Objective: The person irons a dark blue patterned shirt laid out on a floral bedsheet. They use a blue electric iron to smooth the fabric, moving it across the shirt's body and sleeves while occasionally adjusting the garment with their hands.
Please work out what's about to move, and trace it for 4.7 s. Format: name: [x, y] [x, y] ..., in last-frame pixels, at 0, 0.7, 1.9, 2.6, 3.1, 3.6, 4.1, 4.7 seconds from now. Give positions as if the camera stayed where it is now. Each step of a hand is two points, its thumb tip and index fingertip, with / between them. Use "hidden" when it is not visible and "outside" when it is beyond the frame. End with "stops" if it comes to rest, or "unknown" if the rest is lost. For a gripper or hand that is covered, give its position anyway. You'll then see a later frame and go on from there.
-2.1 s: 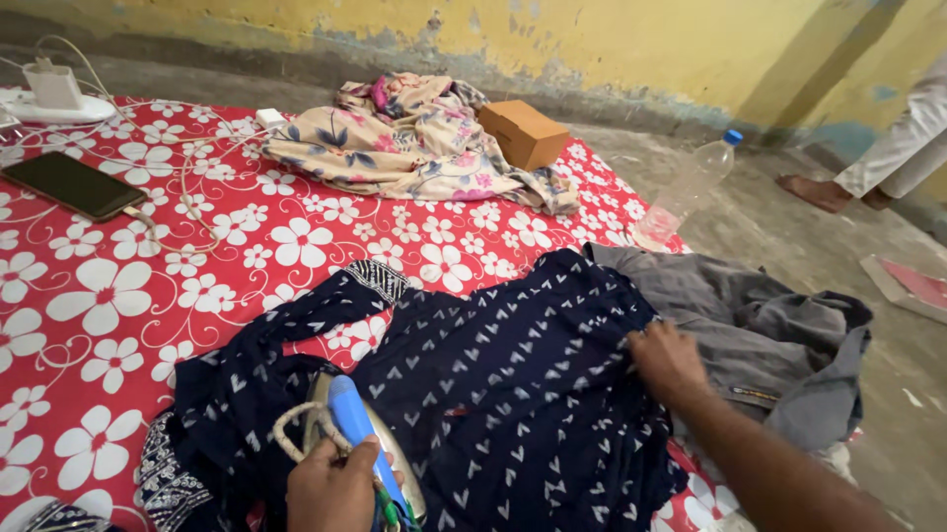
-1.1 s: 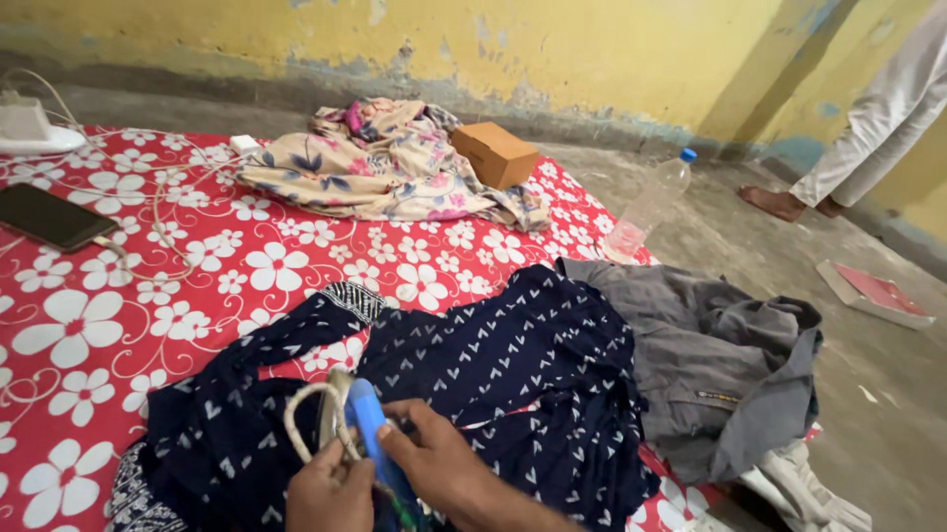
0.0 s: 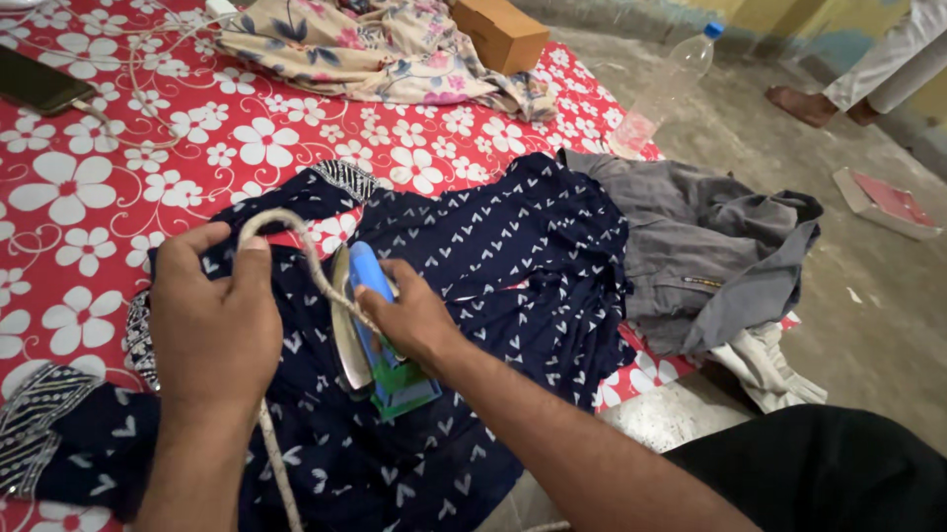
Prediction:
blue electric iron with cord: [379, 328] [382, 303] [398, 290] [463, 281] [484, 283] [495, 261] [520, 255] [534, 238]
left hand: [254, 235]/[224, 233] [219, 246]/[245, 265] [316, 276]/[329, 266] [348, 294]/[347, 284] [393, 293]/[388, 274] [399, 307]/[412, 289] [423, 314]/[433, 298] [444, 310]/[453, 292]
right hand: [363, 298]/[379, 271] [386, 271]/[408, 240] [389, 258]/[396, 233] [460, 252]/[467, 223] [482, 252]/[489, 228] [491, 237]/[496, 210] [518, 225]/[526, 203] [528, 206]/[539, 185]

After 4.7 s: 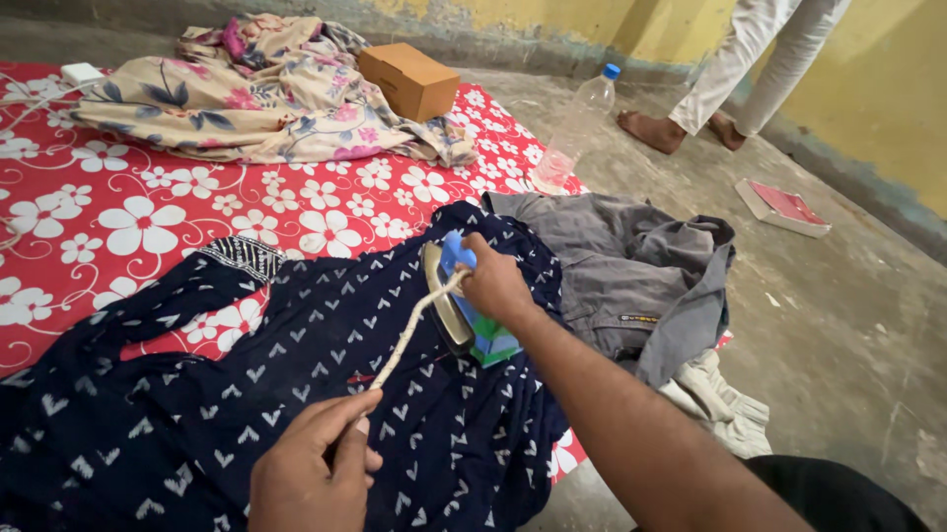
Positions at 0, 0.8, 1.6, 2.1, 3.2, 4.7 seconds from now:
blue electric iron with cord: [468, 299] [448, 296] [414, 289] [398, 300] [347, 307] [310, 323]
left hand: [364, 420]/[374, 393] [351, 422]/[357, 395] [319, 408]/[325, 372] [311, 403]/[317, 362] [284, 413]/[288, 363] [258, 420]/[257, 379]
right hand: [455, 265]/[464, 240] [436, 266]/[444, 244] [406, 257]/[409, 231] [386, 269]/[392, 239] [332, 267]/[341, 237] [288, 280]/[299, 250]

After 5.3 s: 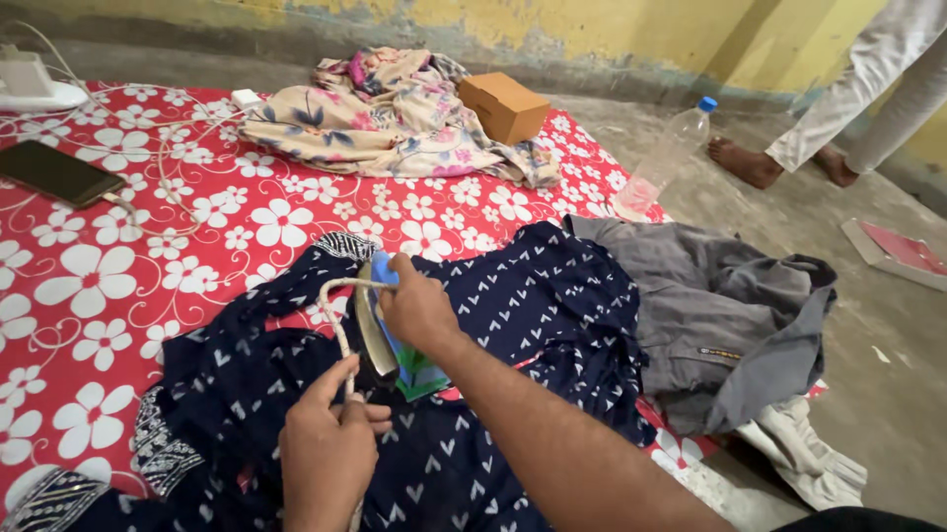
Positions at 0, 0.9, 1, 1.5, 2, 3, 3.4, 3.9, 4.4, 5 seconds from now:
blue electric iron with cord: [397, 325] [373, 380] [370, 379] [372, 397] [369, 403] [398, 432] [422, 431] [454, 421] [482, 388] [508, 370]
left hand: [360, 393]/[358, 362] [319, 403]/[318, 372] [314, 399]/[318, 371] [302, 407]/[309, 376] [305, 415]/[315, 397] [342, 433]/[354, 417] [360, 423]/[374, 413] [379, 432]/[401, 418] [414, 427]/[420, 411] [433, 420]/[443, 392]
right hand: [381, 290]/[393, 264] [354, 339]/[367, 308] [353, 340]/[365, 309] [352, 361]/[365, 328] [348, 365]/[362, 328] [389, 399]/[393, 359] [413, 400]/[419, 360] [455, 404]/[458, 365] [488, 370]/[488, 335] [517, 356]/[519, 315]

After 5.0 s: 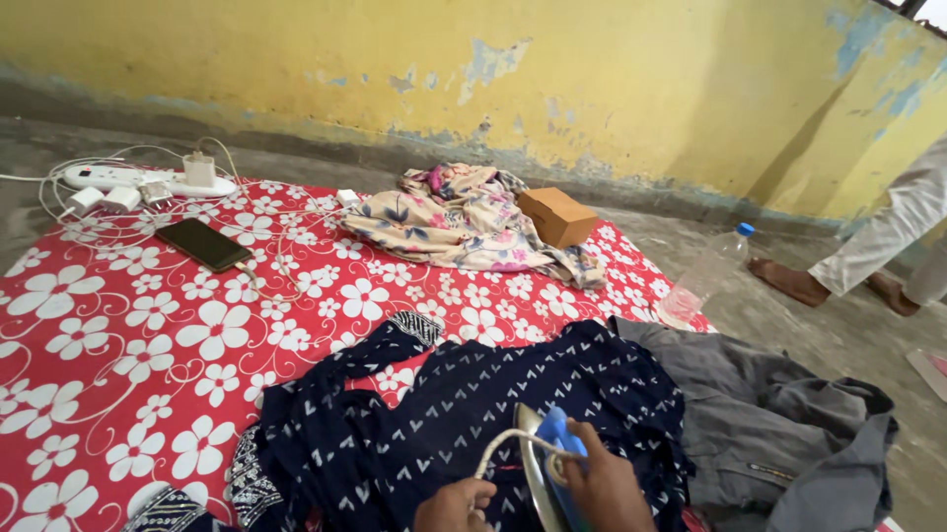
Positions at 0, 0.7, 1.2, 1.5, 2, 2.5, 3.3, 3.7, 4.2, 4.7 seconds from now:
blue electric iron with cord: [555, 470] [585, 453] [596, 458] [584, 470] [557, 489] [522, 497] [494, 521] [489, 526] [487, 530] outside
left hand: [475, 514]/[487, 486] [505, 517]/[514, 506] [494, 522]/[506, 504] [468, 519]/[484, 492] [456, 518]/[467, 492] [445, 520]/[455, 492] [437, 509]/[443, 501] [436, 518]/[441, 511] [433, 525]/[437, 515] outside
right hand: [564, 457]/[569, 416] [590, 434]/[596, 407] [601, 433]/[605, 404] [588, 448]/[595, 415] [553, 455]/[561, 426] [512, 457]/[524, 428] [484, 481]/[497, 448] [479, 485]/[494, 452] [475, 491]/[488, 455] [483, 506]/[490, 466]

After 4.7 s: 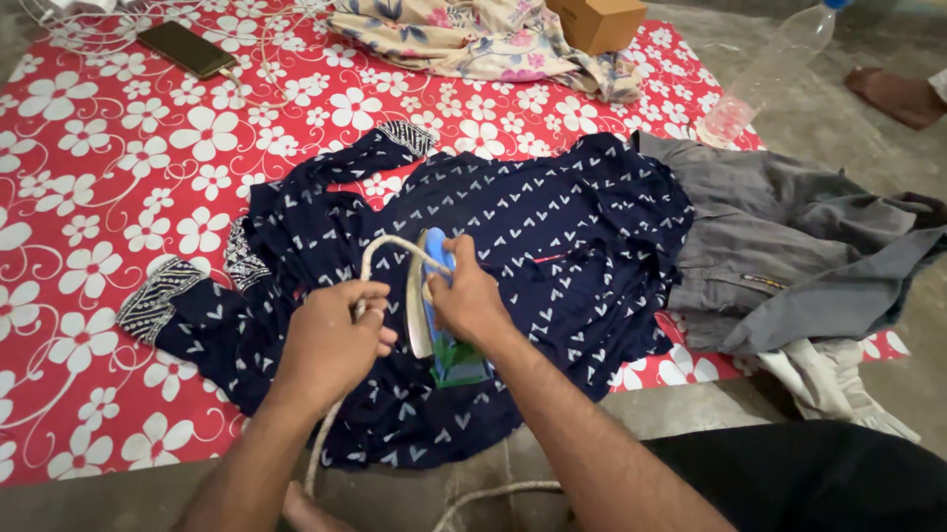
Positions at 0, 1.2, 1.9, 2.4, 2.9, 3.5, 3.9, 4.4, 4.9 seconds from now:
blue electric iron with cord: [445, 307] [413, 301] [465, 335] [502, 302] [525, 266] [492, 289] [461, 311] [414, 336] [392, 328]
left hand: [379, 302]/[386, 291] [375, 315]/[383, 307] [406, 332]/[408, 330] [423, 337]/[425, 333] [418, 333]/[433, 319] [402, 306]/[415, 289] [393, 308]/[405, 292] [379, 318]/[386, 298] [374, 303]/[378, 283]
right hand: [432, 276]/[446, 247] [402, 268]/[414, 235] [465, 329]/[455, 287] [506, 300]/[486, 274] [528, 260]/[514, 237] [477, 265]/[480, 235] [449, 286]/[456, 256] [400, 315]/[416, 275] [387, 310]/[403, 267]

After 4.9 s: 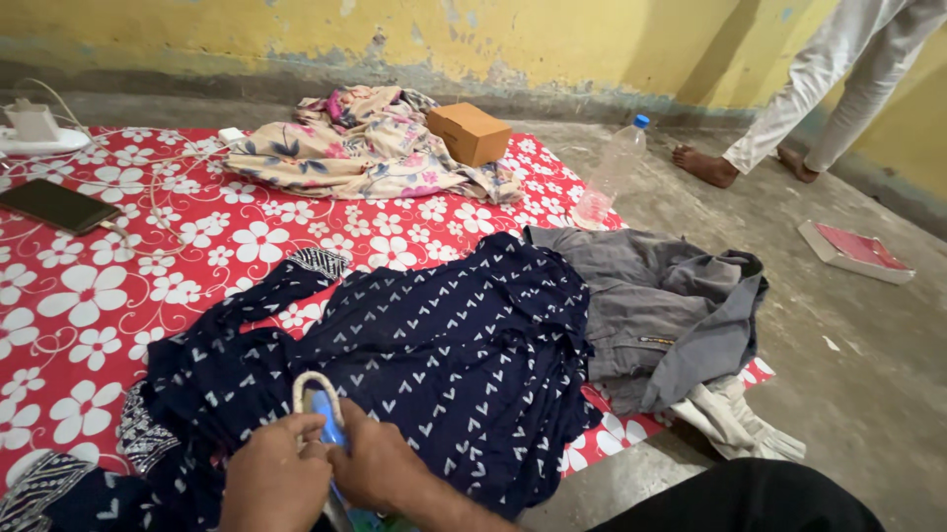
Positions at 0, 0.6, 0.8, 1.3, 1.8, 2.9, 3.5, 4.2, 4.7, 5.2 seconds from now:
blue electric iron with cord: [340, 465] [372, 455] [382, 432] [417, 432] [443, 418] [460, 430] [446, 442] [396, 455] [398, 423] [381, 426]
dark blue patterned shirt: [373, 387] [373, 387] [373, 387] [373, 387] [373, 387] [359, 403] [367, 400] [367, 400] [392, 389] [405, 390]
left hand: [318, 442]/[318, 419] [305, 446]/[324, 419] [306, 453]/[325, 423] [317, 455]/[335, 425] [335, 454]/[350, 428] [290, 503]/[261, 462] [298, 424]/[283, 408] [405, 428]/[388, 438] [411, 406]/[401, 396] [391, 409]/[388, 401]
right hand: [333, 447]/[343, 394] [359, 423]/[372, 381] [366, 392]/[378, 360] [403, 395]/[414, 357] [438, 382]/[447, 344] [448, 408]/[444, 371] [437, 425]/[430, 383] [423, 332]/[440, 315] [502, 313]/[508, 309] [436, 435]/[439, 422]

